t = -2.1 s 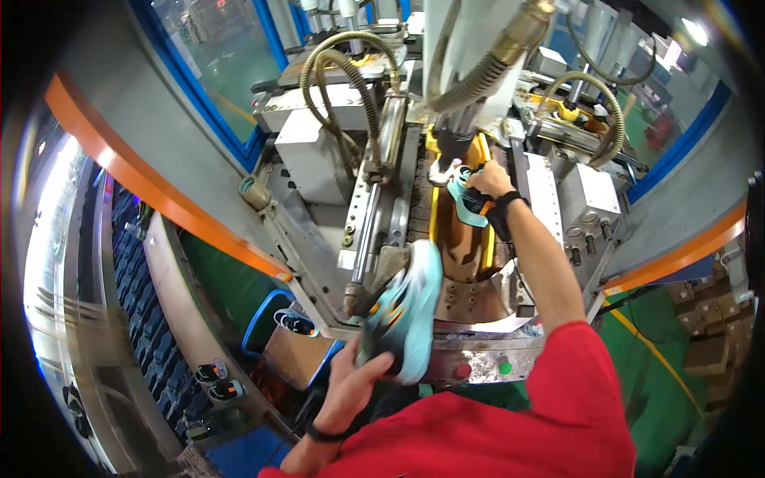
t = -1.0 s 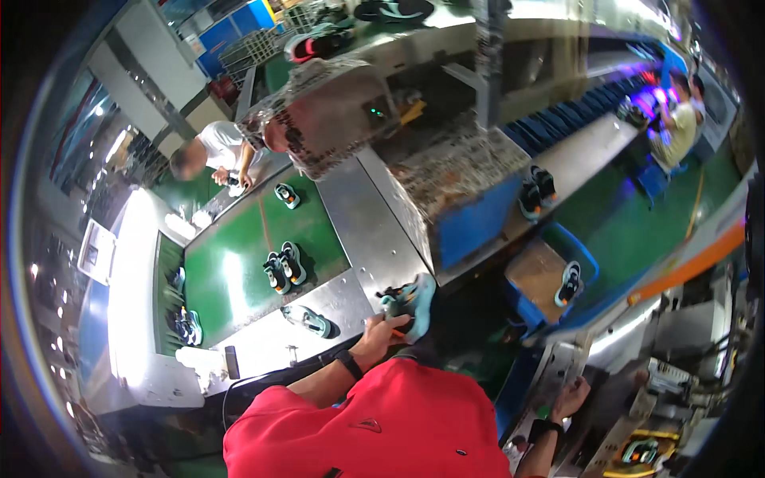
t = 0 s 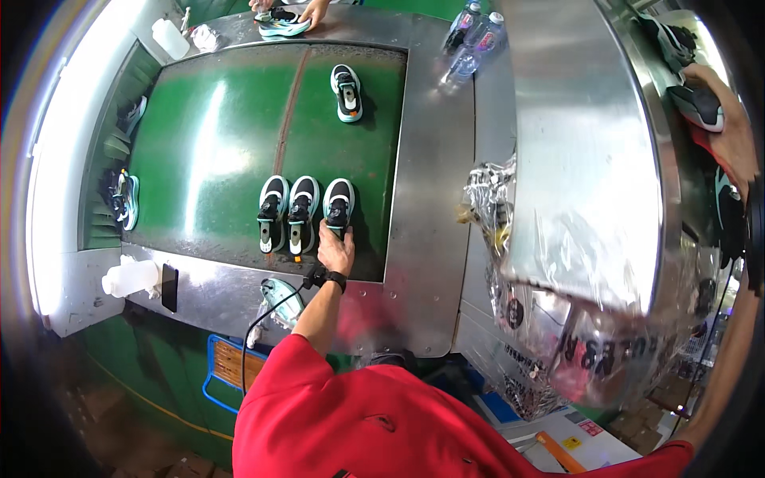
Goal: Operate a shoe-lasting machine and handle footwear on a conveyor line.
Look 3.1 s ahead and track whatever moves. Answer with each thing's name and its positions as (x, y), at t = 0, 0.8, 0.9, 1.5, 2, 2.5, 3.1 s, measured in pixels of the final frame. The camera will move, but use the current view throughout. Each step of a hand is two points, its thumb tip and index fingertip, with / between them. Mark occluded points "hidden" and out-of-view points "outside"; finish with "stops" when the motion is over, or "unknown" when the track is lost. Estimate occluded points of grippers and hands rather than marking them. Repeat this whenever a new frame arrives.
black and turquoise sneaker: (338, 209) (319, 214) stops
black and turquoise sneaker: (697, 108) hidden (640, 475) outside outside outside outside
left hand: (351, 229)/(327, 218) (512, 389)/(516, 374) (568, 442)/(567, 427) outside outside outside (516, 473)/(518, 463)

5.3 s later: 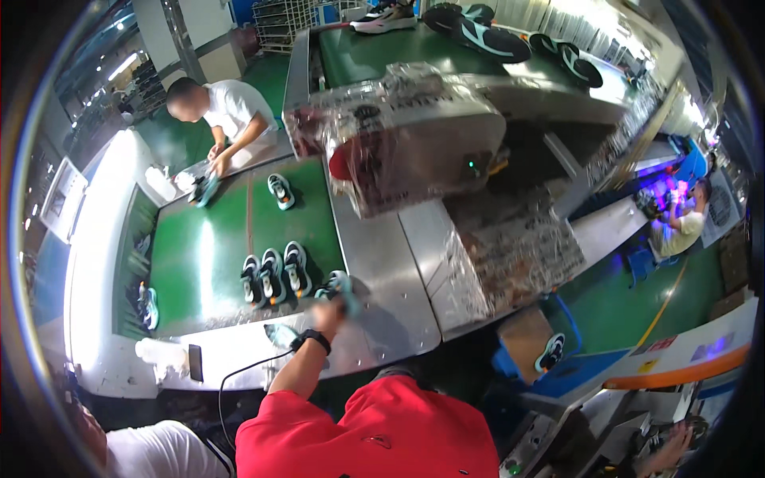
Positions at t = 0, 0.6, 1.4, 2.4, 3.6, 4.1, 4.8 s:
black and turquoise sneaker: (338, 293) (314, 255) (307, 264) stops
black and turquoise sneaker: hidden (527, 45) (602, 242) outside outside outside hidden
black and turquoise sneaker: hidden hidden hidden outside (584, 447) (509, 440) (356, 265)
left hand: (342, 299)/(331, 300) (330, 274)/(311, 266) (479, 300)/(505, 319) outside (560, 440)/(561, 432) (486, 433)/(484, 428) (353, 270)/(353, 271)

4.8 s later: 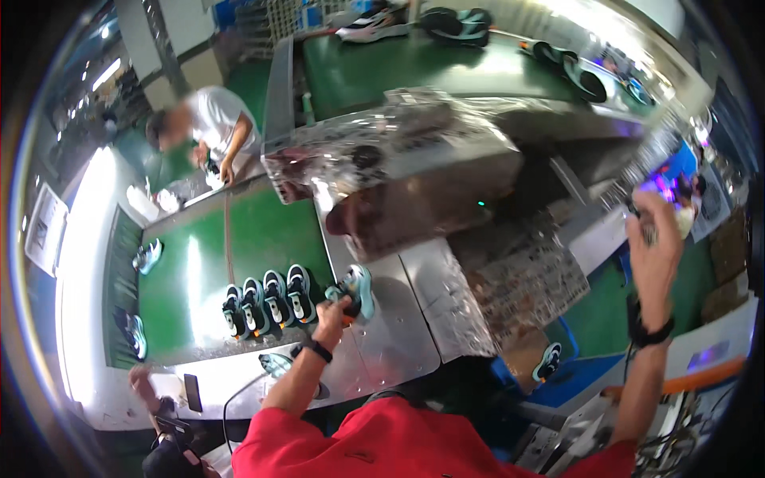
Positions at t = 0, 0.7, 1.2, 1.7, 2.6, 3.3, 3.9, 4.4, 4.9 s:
black and turquoise sneaker: (354, 295) (269, 210) stops
black and turquoise sneaker: (457, 24) (436, 20) (495, 39) (654, 395) outside outside outside outside hidden
black and turquoise sneaker: hidden hidden hidden hidden outside outside (562, 450) (481, 439) (344, 293)
left hand: (350, 299)/(350, 299) (315, 229)/(299, 224) (432, 349)/(436, 351) (604, 350)/(613, 384) outside outside (547, 453)/(547, 441) (468, 439)/(463, 436) (344, 293)/(339, 295)
right hand: (637, 220)/(640, 197) (463, 27)/(473, 16) (518, 51)/(523, 35) (682, 349)/(683, 327) unknown

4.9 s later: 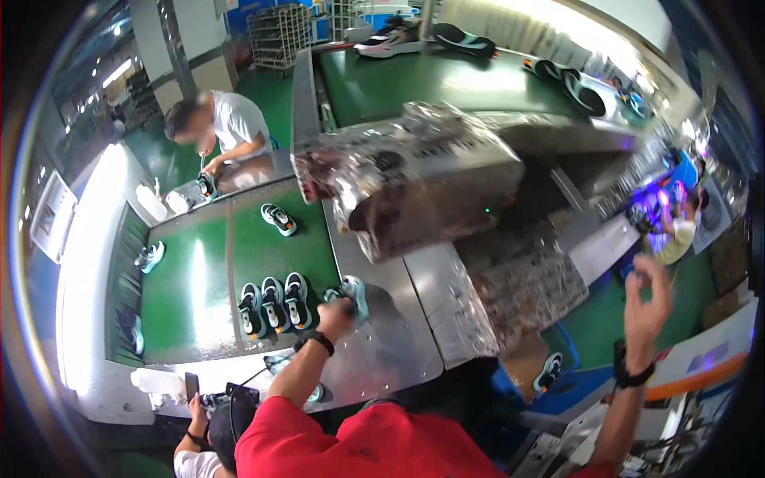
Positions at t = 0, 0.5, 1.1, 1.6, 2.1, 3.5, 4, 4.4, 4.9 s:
black and turquoise sneaker: hidden hidden hidden hidden hidden outside (575, 452) (503, 447) (343, 324)
black and turquoise sneaker: (348, 299) (299, 211) (282, 218) stops
black and turquoise sneaker: (463, 41) (463, 41) (450, 47) (608, 210) outside outside outside outside hidden
left hand: (348, 299)/(343, 301) (313, 228)/(296, 221) (312, 238)/(294, 234) (498, 344)/(520, 316) outside outside/(588, 466) (540, 449)/(539, 441) (478, 443)/(473, 440) (340, 326)/(338, 329)
right hand: (635, 277)/(641, 261) (430, 24)/(387, 16) (451, 47)/(441, 35) (617, 246)/(662, 184) outside outside outside (524, 467)/(529, 464) (638, 305)/(642, 294)

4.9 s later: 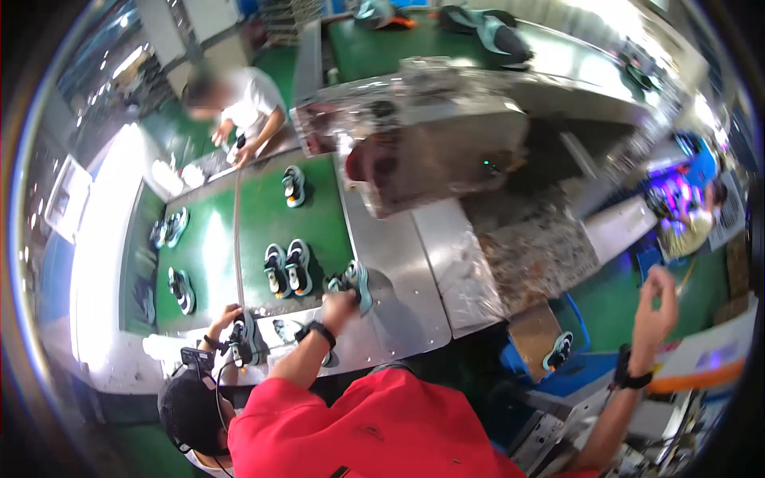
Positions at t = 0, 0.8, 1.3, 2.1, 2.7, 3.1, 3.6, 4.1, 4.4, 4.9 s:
black and turquoise sneaker: (353, 288) (313, 182) stops
black and turquoise sneaker: hidden hidden hidden hidden outside outside (608, 442) (546, 453) (453, 399) (319, 278)
black and turquoise sneaker: (504, 41) (499, 42) (643, 162) outside outside outside outside outside outside hidden
left hand: (351, 291)/(349, 295) (373, 240)/(368, 240) (494, 275)/(528, 283) outside outside outside (562, 423)/(569, 408) (512, 433)/(509, 432) (434, 382)/(433, 381) (322, 281)/(318, 278)
right hand: (651, 284)/(656, 271) (539, 55)/(513, 38) (699, 124)/(695, 124) outside unknown

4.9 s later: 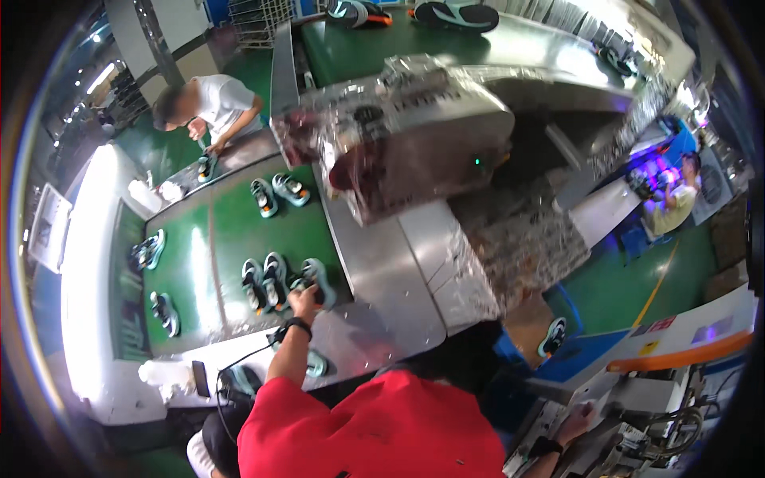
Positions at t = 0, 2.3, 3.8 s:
black and turquoise sneaker: (457, 16) (598, 329) outside
left hand: (316, 286)/(312, 283) (620, 392)/(628, 388) (598, 470)/(597, 463)
right hand: (583, 407)/(588, 406) (602, 443)/(651, 435) outside

